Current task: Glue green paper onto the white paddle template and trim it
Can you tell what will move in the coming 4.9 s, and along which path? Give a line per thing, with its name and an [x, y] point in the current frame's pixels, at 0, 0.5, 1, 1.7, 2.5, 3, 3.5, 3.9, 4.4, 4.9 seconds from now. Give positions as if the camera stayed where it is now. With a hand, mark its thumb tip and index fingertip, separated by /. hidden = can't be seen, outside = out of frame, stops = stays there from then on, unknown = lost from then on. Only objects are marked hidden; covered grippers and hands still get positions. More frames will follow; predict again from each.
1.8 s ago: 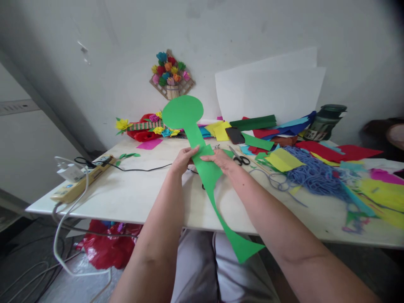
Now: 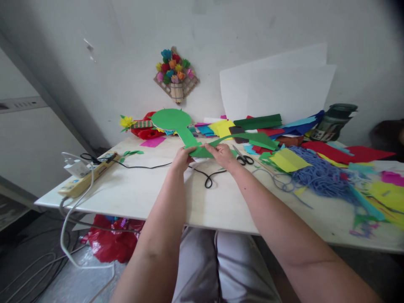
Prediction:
green paper-covered paddle template with curved green tail: [187, 137] [202, 141] [206, 145] [207, 145] [207, 144] [208, 143] [207, 141] stops
small light blue paper piece: [251, 150] [251, 150] [251, 150] [251, 150] [251, 150] [251, 150] [251, 150] [251, 147] [256, 142] [257, 133]
left hand: [197, 148]/[197, 146] [206, 153]/[206, 154] [203, 145]/[203, 145] [207, 158]/[200, 159] [208, 159]/[204, 160] [209, 156]/[203, 159] [208, 151]/[207, 152] stops
right hand: [204, 145]/[204, 155] [206, 144]/[204, 151] [209, 144]/[215, 155] [209, 151]/[212, 155] [209, 155]/[217, 158] [222, 140]/[221, 148] [252, 141]/[247, 139] [252, 152]/[250, 150] [260, 142]/[259, 144] [271, 130]/[268, 134]

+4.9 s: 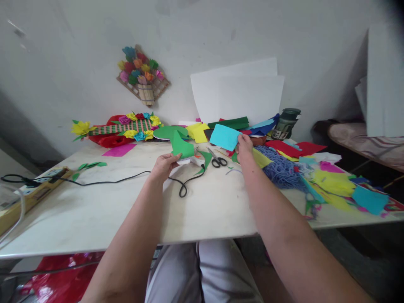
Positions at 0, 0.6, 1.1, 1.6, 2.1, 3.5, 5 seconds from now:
green paper-covered paddle template with curved green tail: [179, 145] [173, 144] [169, 143] [169, 134] hidden [165, 133] [164, 134]
small light blue paper piece: [225, 137] [185, 144] [181, 153] [188, 150] [191, 149] [204, 146] [181, 161]
right hand: [239, 133]/[238, 137] [201, 147]/[197, 144] [186, 159]/[183, 162] [186, 158]/[192, 157] [190, 156]/[192, 157] [206, 152]/[203, 152] [186, 158]/[190, 154]

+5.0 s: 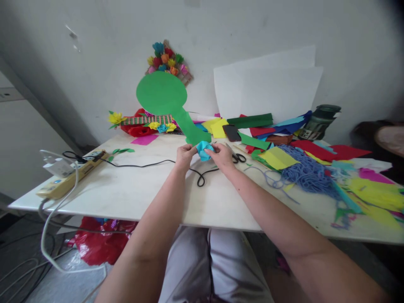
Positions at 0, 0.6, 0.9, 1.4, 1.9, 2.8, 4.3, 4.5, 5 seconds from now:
green paper-covered paddle template with curved green tail: [187, 125] [192, 121] [193, 120] [192, 122] [191, 123] [189, 129] hidden [194, 129] [193, 131]
small light blue paper piece: [204, 151] [210, 149] [211, 148] [211, 148] [213, 147] [215, 148] [212, 149] stops
left hand: [200, 146]/[194, 153] [207, 145]/[199, 153] [209, 144]/[200, 153] unknown
right hand: [206, 150]/[209, 147] [209, 148]/[211, 151] [210, 148]/[213, 151] [212, 146]/[213, 151] [216, 147]/[215, 149] [219, 147]/[215, 142] [210, 148]/[211, 148] [211, 148]/[211, 148] [214, 147]/[213, 148]

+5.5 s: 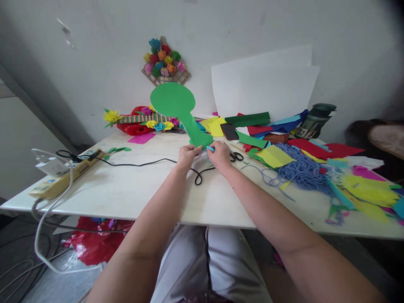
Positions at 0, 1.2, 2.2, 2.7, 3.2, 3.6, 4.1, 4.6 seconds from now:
right hand: [209, 148]/[209, 149] [210, 149]/[209, 149] [204, 153]/[202, 155] [207, 149]/[206, 148] [208, 148]/[211, 146] stops

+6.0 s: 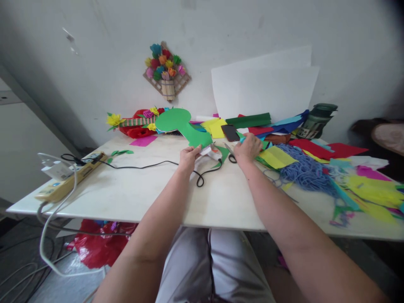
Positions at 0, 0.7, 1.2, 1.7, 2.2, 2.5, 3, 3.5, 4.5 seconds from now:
green paper-covered paddle template with curved green tail: [190, 133] [196, 135] [196, 137] [196, 137] [196, 139] [199, 141] [202, 140] [198, 140] [193, 142]
small light blue paper piece: [244, 140] [250, 149] stops
left hand: [203, 146]/[196, 152] [205, 147]/[203, 150] [205, 148]/[202, 153] [196, 140]/[204, 146] [203, 149]/[202, 148] [205, 152]/[204, 148] [204, 148]/[203, 141] [193, 141]/[190, 145] [193, 144]/[189, 147]
right hand: [240, 143]/[242, 136] [210, 149]/[212, 151] [211, 151]/[211, 153] [212, 149]/[218, 143] [219, 143]/[217, 147] [214, 148]/[214, 146] [213, 150]/[215, 150] [212, 152]/[212, 152] [210, 154]/[201, 146]

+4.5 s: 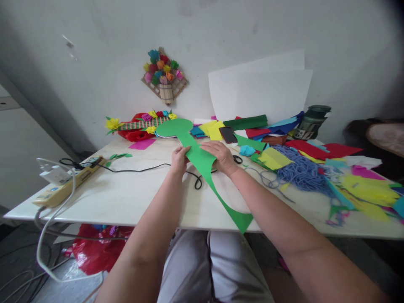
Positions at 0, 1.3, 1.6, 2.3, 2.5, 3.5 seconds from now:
green paper-covered paddle template with curved green tail: [191, 145] [172, 142] [171, 141] [178, 147] [180, 148] [186, 145]
left hand: [191, 147]/[187, 150] [162, 134]/[179, 133] [168, 137]/[181, 138] [179, 147]/[184, 136] [188, 149]/[188, 138] [198, 153]/[195, 149]

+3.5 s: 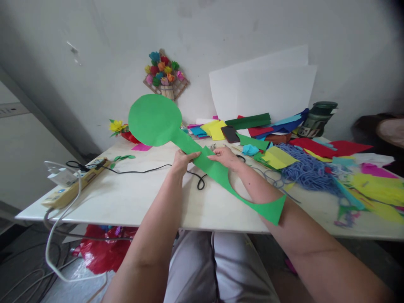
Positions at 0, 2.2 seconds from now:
left hand: [200, 153]/[197, 150] [206, 157]/[205, 153]

